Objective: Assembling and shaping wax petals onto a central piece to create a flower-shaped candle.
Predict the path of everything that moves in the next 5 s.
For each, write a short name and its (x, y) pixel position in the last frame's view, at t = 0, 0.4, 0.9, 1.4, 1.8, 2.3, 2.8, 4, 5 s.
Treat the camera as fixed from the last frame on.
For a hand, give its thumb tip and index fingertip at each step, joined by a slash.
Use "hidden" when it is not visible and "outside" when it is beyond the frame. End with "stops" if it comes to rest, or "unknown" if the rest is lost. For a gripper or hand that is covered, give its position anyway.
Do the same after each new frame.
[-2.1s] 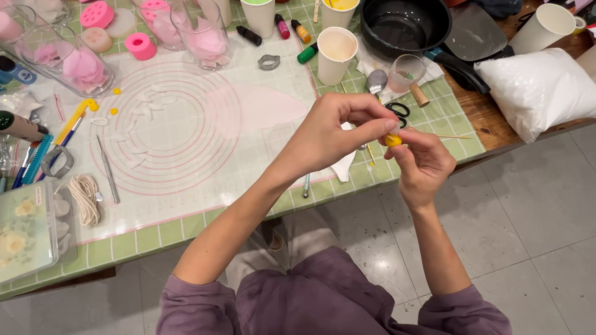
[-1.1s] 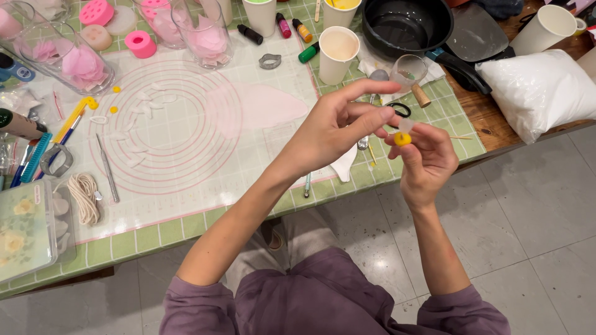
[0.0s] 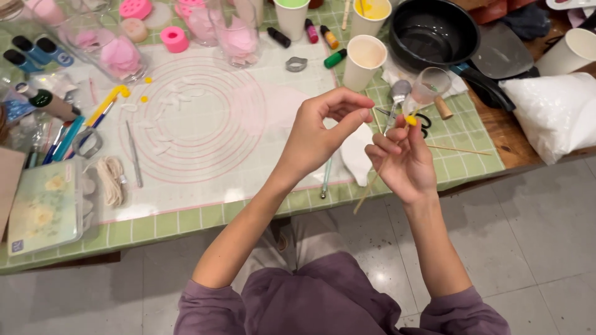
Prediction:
wooden skewer with yellow wax flower center: (411, 121) (386, 118) (375, 119) (376, 116) (385, 112) (385, 126) (361, 123) (319, 126) (517, 141)
translucent white wax petal: (408, 107) (381, 104) (370, 107) (372, 104) (379, 98) (385, 107) (359, 106) (321, 110) (537, 130)
left hand: (365, 114)/(371, 107) (360, 124)/(357, 120) (362, 123)/(354, 121) (361, 121)/(356, 117) (363, 118)/(358, 111) (361, 127)/(360, 118) (143, 85)/(147, 86) (179, 89)/(175, 90) (420, 25)/(419, 24)
right hand: (420, 122)/(402, 120) (394, 119)/(375, 122) (391, 120)/(377, 139) (394, 118)/(375, 133) (400, 113)/(374, 113) (399, 129)/(385, 114) (373, 124)/(352, 123) (329, 131)/(315, 127) (522, 151)/(509, 138)

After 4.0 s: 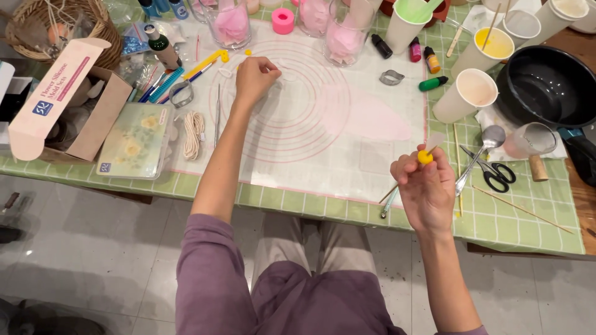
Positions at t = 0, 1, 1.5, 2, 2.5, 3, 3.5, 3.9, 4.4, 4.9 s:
wooden skewer with yellow wax flower center: (425, 157) outside outside outside outside (568, 192) (565, 191) (566, 192) (561, 188) (564, 186)
translucent white wax petal: (434, 142) outside outside outside outside (595, 184) (592, 184) (593, 184) (590, 180) (592, 179)
translucent white wax petal: (278, 74) hidden hidden (547, 100) (589, 151) (587, 177) (592, 181) (594, 183) hidden hidden
left hand: (278, 74)/(274, 73) (553, 80)/(551, 79) (520, 86)/(524, 80) (549, 92)/(548, 90) (592, 133)/(587, 132) (586, 160)/(570, 156) (593, 170)/(576, 163) (591, 172)/(576, 168) (593, 174)/(578, 170) outside/(590, 168)
right hand: (434, 166)/(420, 156) outside outside outside outside (576, 202)/(569, 176) (571, 202)/(561, 184) (573, 204)/(560, 186) (567, 199)/(559, 182) (568, 197)/(559, 180)

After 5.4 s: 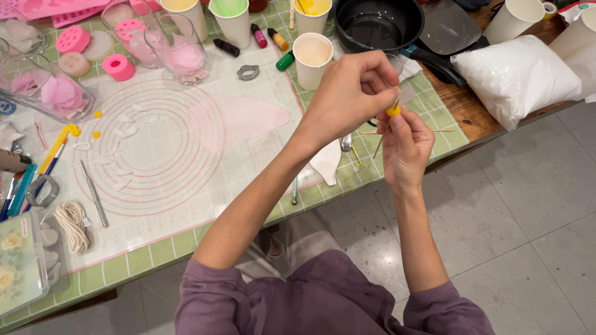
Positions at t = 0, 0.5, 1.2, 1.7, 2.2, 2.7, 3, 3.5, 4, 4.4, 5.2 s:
wooden skewer with yellow wax flower center: (394, 110) (393, 109) (398, 112) (389, 117) (386, 120) (386, 123) (387, 123) (402, 116) (400, 114) stops
translucent white wax petal: (407, 95) (406, 95) (411, 96) (397, 103) (393, 104) (394, 107) (394, 108) (417, 101) (419, 100) (417, 112) (423, 109)
translucent white wax petal: hidden (393, 97) (396, 96) (382, 106) (379, 108) (379, 111) (379, 112) (401, 100) (401, 96) (409, 101) (413, 96)
left hand: (391, 93)/(388, 89) (390, 91)/(385, 83) (385, 101)/(390, 102) (404, 90)/(393, 103) (402, 89)/(393, 106) (402, 92)/(395, 107) (401, 93)/(391, 110) (379, 115)/(390, 108) (388, 120)/(392, 105) (397, 130)/(396, 110) (400, 123)/(397, 106)
right hand: (398, 118)/(392, 107) (397, 118)/(392, 108) (404, 119)/(398, 108) (395, 123)/(386, 114) (393, 127)/(387, 119) (393, 128)/(387, 120) (393, 129)/(387, 121) (406, 126)/(405, 112) (402, 122)/(406, 110) (404, 123)/(407, 115) (407, 123)/(411, 113)

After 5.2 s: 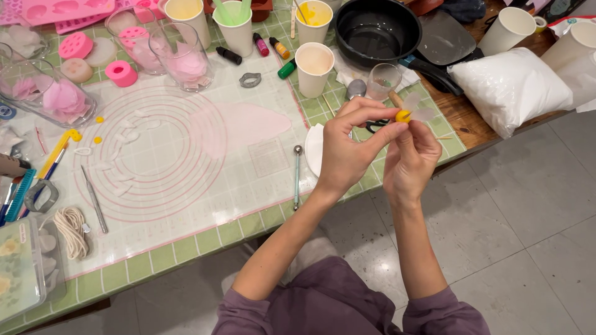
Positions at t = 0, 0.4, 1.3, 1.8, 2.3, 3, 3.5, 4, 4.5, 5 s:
wooden skewer with yellow wax flower center: (402, 117) (405, 116) (400, 119) (403, 145) (401, 151) (371, 128) (322, 113) (327, 103) (339, 97) (357, 99)
translucent white wax petal: (422, 115) (425, 114) (419, 125) (420, 156) (416, 162) (393, 129) (340, 111) (345, 98) (357, 95) (377, 90)
translucent white wax petal: (412, 102) (415, 100) (415, 118) (416, 150) (411, 156) (384, 118) (332, 101) (334, 88) (349, 82) (364, 80)
left hand: (400, 129)/(397, 112) (401, 129)/(398, 113) (392, 127)/(396, 116) (395, 155)/(395, 147) (393, 160)/(392, 154) (355, 139)/(355, 134) (191, 124)/(185, 118) (109, 129)/(112, 126) (124, 128)/(124, 126) (124, 110)/(125, 110)
right hand: (406, 129)/(410, 118) (406, 125)/(409, 112) (401, 131)/(405, 124) (410, 150)/(411, 140) (402, 158)/(406, 146) (376, 132)/(376, 132) (326, 119)/(319, 116) (335, 112)/(333, 114) (343, 106)/(345, 108) (361, 106)/(359, 102)

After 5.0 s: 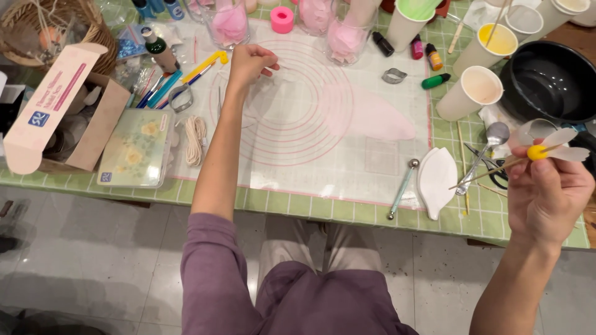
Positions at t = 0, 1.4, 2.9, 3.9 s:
wooden skewer with yellow wax flower center: (536, 153) outside (582, 186) (572, 187)
translucent white wax petal: (570, 154) outside outside (595, 195)
translucent white wax petal: (560, 138) outside outside (595, 182)
translucent white wax petal: (280, 70) hidden (594, 173) (591, 177)
left hand: (273, 59)/(273, 60) (521, 75)/(525, 72) outside/(585, 153) outside/(586, 161)
right hand: (538, 162)/(534, 156) outside (585, 196)/(595, 182) (576, 193)/(573, 183)

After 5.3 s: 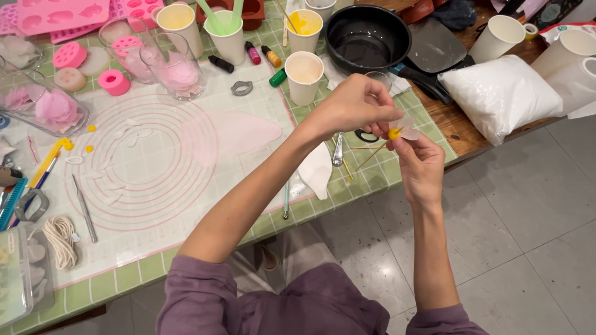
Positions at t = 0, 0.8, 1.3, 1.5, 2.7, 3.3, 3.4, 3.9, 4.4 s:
wooden skewer with yellow wax flower center: (395, 134) (395, 134) (397, 135) (394, 136) (389, 140) (404, 130) (405, 127) (399, 126) (396, 127)
translucent white wax petal: (411, 134) (412, 135) (414, 136) (411, 138) (405, 141) (422, 134) (423, 131) (415, 132) (411, 135)
translucent white wax petal: (407, 124) (408, 123) (410, 125) (406, 126) hidden (418, 120) (419, 118) (415, 118) (410, 120)
translucent white wax petal: (395, 124) (396, 123) (398, 125) (393, 125) hidden (403, 115) (405, 111) (400, 110) (395, 112)
left hand: (398, 113)/(388, 116) (402, 111)/(390, 124) (402, 112)/(393, 126) (410, 110)/(400, 117) (417, 138)/(403, 133) (403, 91)/(406, 91) (384, 96)/(391, 92) (389, 126)/(392, 121) (389, 128)/(391, 123)
right hand: (398, 139)/(392, 130) (399, 138)/(392, 131) (400, 140)/(394, 132) (396, 142)/(390, 134) (392, 147)/(388, 139) (407, 137)/(403, 129) (408, 134)/(404, 125) (401, 134)/(396, 130) (397, 138)/(391, 129)

